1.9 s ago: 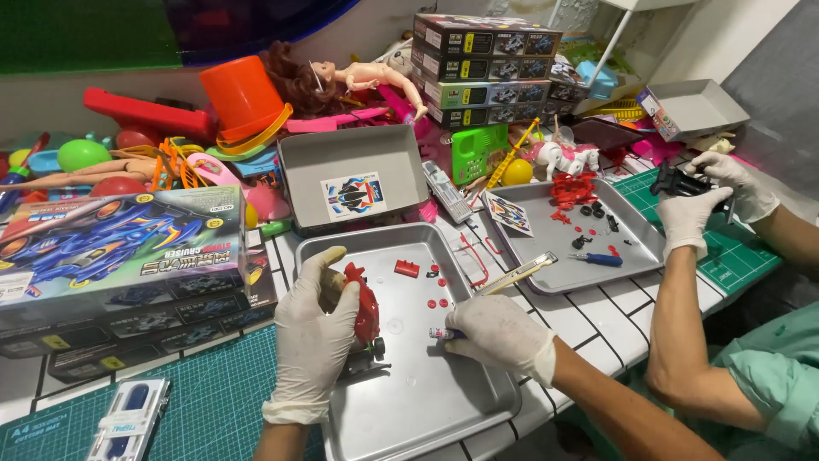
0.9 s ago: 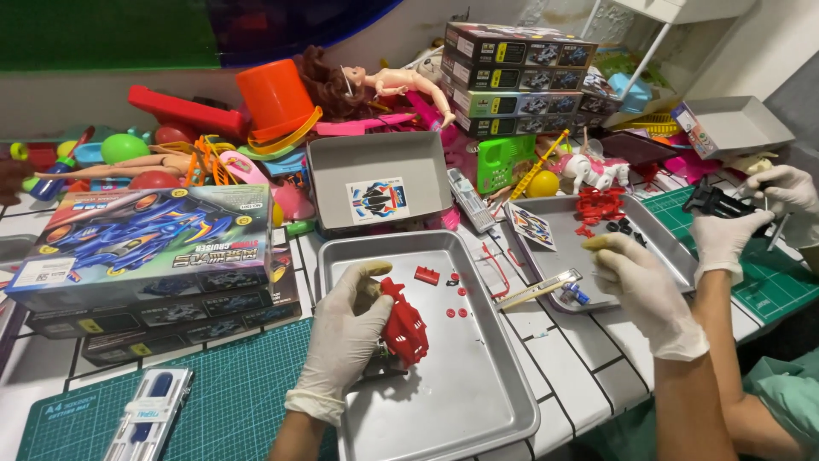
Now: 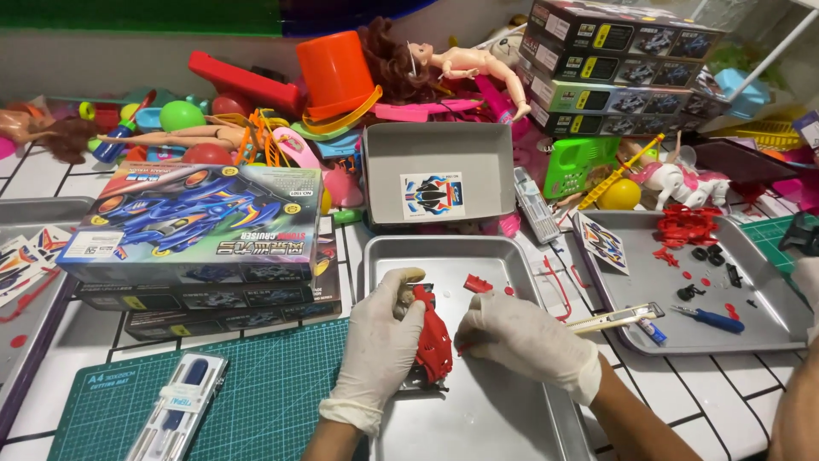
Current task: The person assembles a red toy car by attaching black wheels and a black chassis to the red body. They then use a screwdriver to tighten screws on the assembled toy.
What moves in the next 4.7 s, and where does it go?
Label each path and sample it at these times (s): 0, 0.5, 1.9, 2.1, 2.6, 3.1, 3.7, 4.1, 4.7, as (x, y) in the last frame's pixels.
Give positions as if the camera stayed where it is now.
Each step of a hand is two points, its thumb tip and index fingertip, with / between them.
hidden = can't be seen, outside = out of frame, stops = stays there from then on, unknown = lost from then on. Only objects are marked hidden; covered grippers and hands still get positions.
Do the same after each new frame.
red toy car body: (433, 339) (446, 336) (445, 379) (445, 368) (456, 349) (463, 352) (457, 347) (463, 350) (466, 350)
tiny red plastic clip part: (461, 351) (479, 307) hidden hidden (476, 307) (478, 318) (488, 315) stops
left hand: (416, 305)/(426, 277) (439, 312)/(443, 289) (463, 330)/(479, 322) (460, 327)/(475, 313) (458, 328)/(466, 308) (464, 329)/(470, 296) (461, 340)/(481, 309) (466, 343)/(481, 311) (469, 342)/(483, 319)
right hand: (468, 352)/(459, 346) (477, 316)/(473, 293) (465, 356)/(467, 320) (475, 329)/(468, 314) (485, 319)/(479, 292) (485, 329)/(481, 305) (498, 323)/(491, 304) (501, 321)/(492, 305) (501, 316)/(486, 294)

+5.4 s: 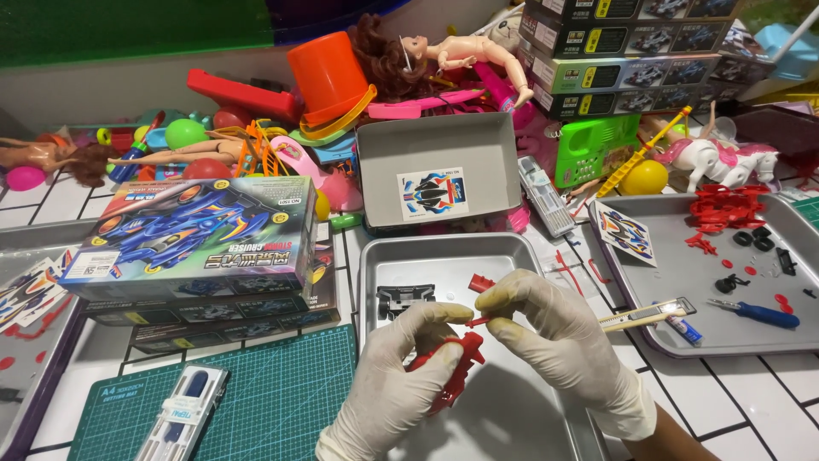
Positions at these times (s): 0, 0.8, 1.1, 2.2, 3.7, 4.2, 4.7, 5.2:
tiny red plastic clip part: (479, 321) (469, 327) (470, 330) (471, 329) (474, 328) (467, 330) (470, 336) hidden
left hand: (454, 349)/(468, 322) (459, 344)/(472, 325) (462, 340)/(470, 332) (452, 332)/(463, 326) (455, 341)/(468, 321) (453, 340)/(470, 324) (455, 338)/(470, 327) (448, 333)/(458, 319)
right hand: (492, 322)/(485, 309) (487, 323)/(478, 316) (486, 333)/(479, 316) (481, 333)/(489, 328) (481, 337)/(487, 316) (475, 344)/(479, 330) (473, 346)/(476, 335) (483, 354)/(475, 315)

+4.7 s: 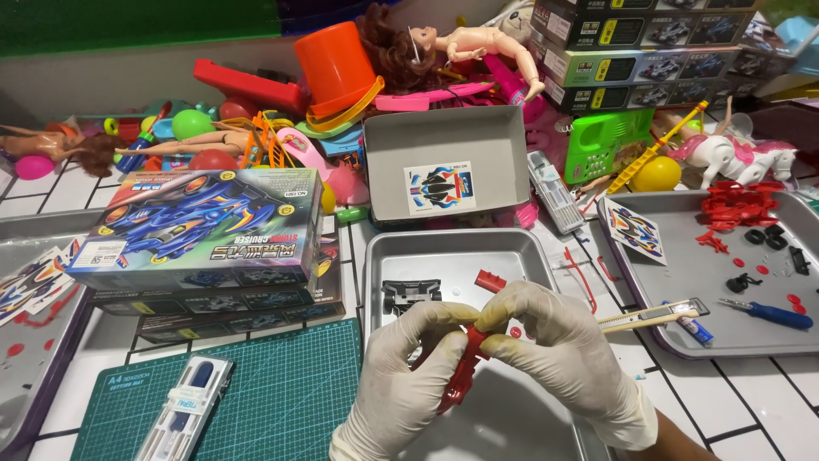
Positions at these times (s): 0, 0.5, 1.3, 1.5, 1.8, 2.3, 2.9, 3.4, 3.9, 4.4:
red toy car body: (462, 368) (456, 367) (457, 368) (455, 362) (457, 357) (471, 345) (487, 334) (466, 326) (470, 331) (466, 337)
left hand: (462, 335)/(477, 324) (454, 329)/(464, 315) (457, 325)/(462, 314) (451, 323)/(456, 305) (451, 323)/(453, 300) (467, 335)/(461, 305) (476, 342)/(483, 309) (466, 345)/(478, 309) (465, 342)/(488, 321) (475, 346)/(475, 337)
right hand: (479, 343)/(483, 332) (490, 352)/(482, 312) (478, 347)/(485, 320) (475, 362)/(490, 306) (477, 339)/(491, 301) (485, 333)/(491, 309) (495, 334)/(485, 317) (487, 352)/(487, 338) (482, 368)/(483, 343) (474, 349)/(473, 335)

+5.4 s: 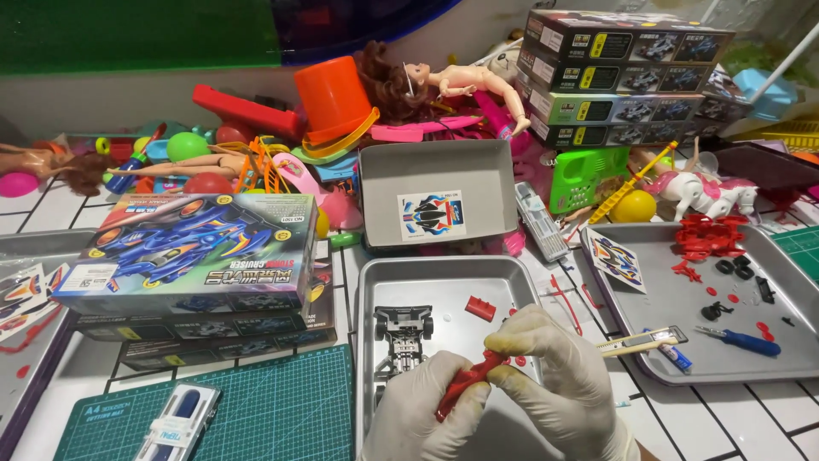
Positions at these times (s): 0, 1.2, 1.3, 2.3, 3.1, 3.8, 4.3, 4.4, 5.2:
red toy car body: (467, 382) (463, 414) (464, 414) (474, 401) (449, 369) (401, 343) (416, 342) (427, 342) (565, 372)
black toy car chassis with wheels: (403, 343) (403, 343) (403, 343) (403, 343) (407, 395) (410, 429) (419, 441) (419, 441) (427, 442)
left hand: (482, 389)/(474, 390) (462, 361)/(460, 350) (463, 361)/(461, 352) (467, 359)/(471, 337) (437, 337)/(428, 299) (383, 315)/(369, 279) (396, 327)/(388, 290) (406, 327)/(401, 293) (428, 391)/(420, 371)
right hand: (492, 370)/(494, 346) (482, 390)/(488, 351) (484, 392)/(486, 350) (496, 367)/(494, 336) (509, 357)/(504, 288) outside/(417, 427) (540, 373)/(529, 352) (511, 387)/(503, 340) (569, 420)/(600, 348)

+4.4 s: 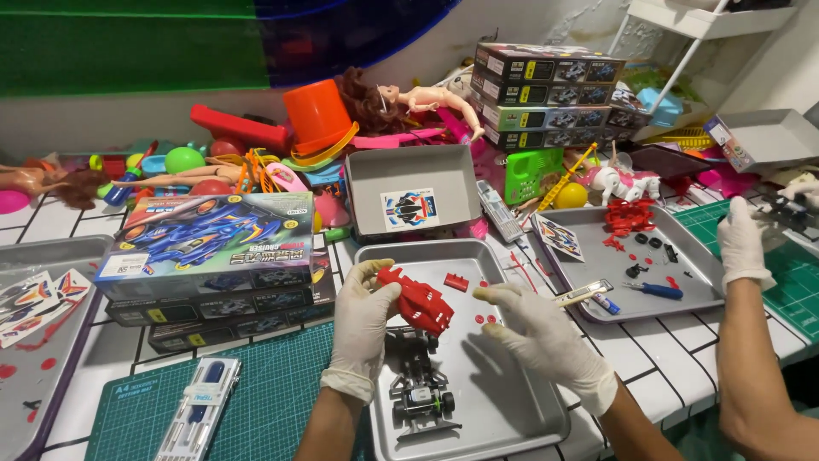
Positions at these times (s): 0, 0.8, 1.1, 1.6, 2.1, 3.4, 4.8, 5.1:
red toy car body: (417, 301) (524, 310) (534, 331) (511, 330) (480, 366) (456, 308) (435, 324) (434, 328)
black toy car chassis with wheels: (417, 379) (422, 383) (434, 371) (429, 345) (407, 368) (401, 316) (404, 320) (405, 321)
left hand: (400, 290)/(393, 264) (419, 348)/(411, 334) (417, 332)/(411, 326) (402, 321)/(387, 285) (382, 352)/(382, 318) (369, 306)/(386, 304) (387, 315)/(399, 315) (393, 308)/(398, 307)
right hand: (485, 329)/(476, 295) (529, 346)/(547, 289) (546, 370)/(557, 314) (526, 373)/(533, 317) (501, 403)/(504, 338) (476, 339)/(479, 283) (460, 350)/(457, 305) (451, 358)/(452, 305)

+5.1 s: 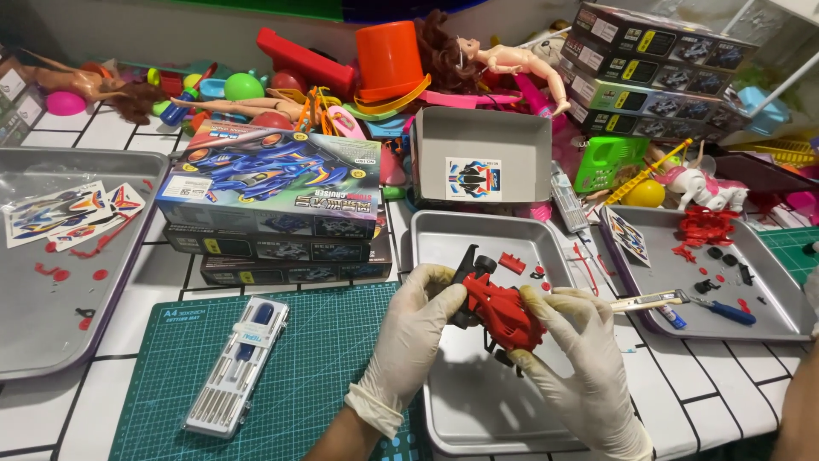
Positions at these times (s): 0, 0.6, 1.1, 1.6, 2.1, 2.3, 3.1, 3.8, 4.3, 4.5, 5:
red toy car body: (504, 312) (491, 320) (496, 326) (489, 288) (487, 281) (485, 274) (473, 275) (478, 282) (464, 276) (467, 278) (478, 280)
black toy car chassis with wheels: (482, 301) (483, 314) (493, 318) (485, 280) (480, 273) (478, 267) (468, 266) (480, 272) (461, 267) (464, 269) (475, 271)
left hand: (464, 284)/(467, 283) (461, 288)/(460, 284) (465, 299)/(468, 287) (470, 303)/(457, 273) (464, 295)/(451, 269) (454, 290)/(445, 271) (436, 279)/(423, 260) (432, 280)/(432, 260) (429, 272)/(425, 252) (432, 274)/(429, 256) (438, 274)/(436, 260)
right hand: (514, 347)/(531, 292) (503, 359)/(543, 288) (528, 350)/(537, 291) (531, 285)/(526, 230) (521, 279)/(508, 237) (521, 270)/(507, 233) (515, 280)/(495, 241) (592, 298)/(499, 248) (507, 280)/(493, 254) (509, 279)/(503, 261) (519, 276)/(508, 268)

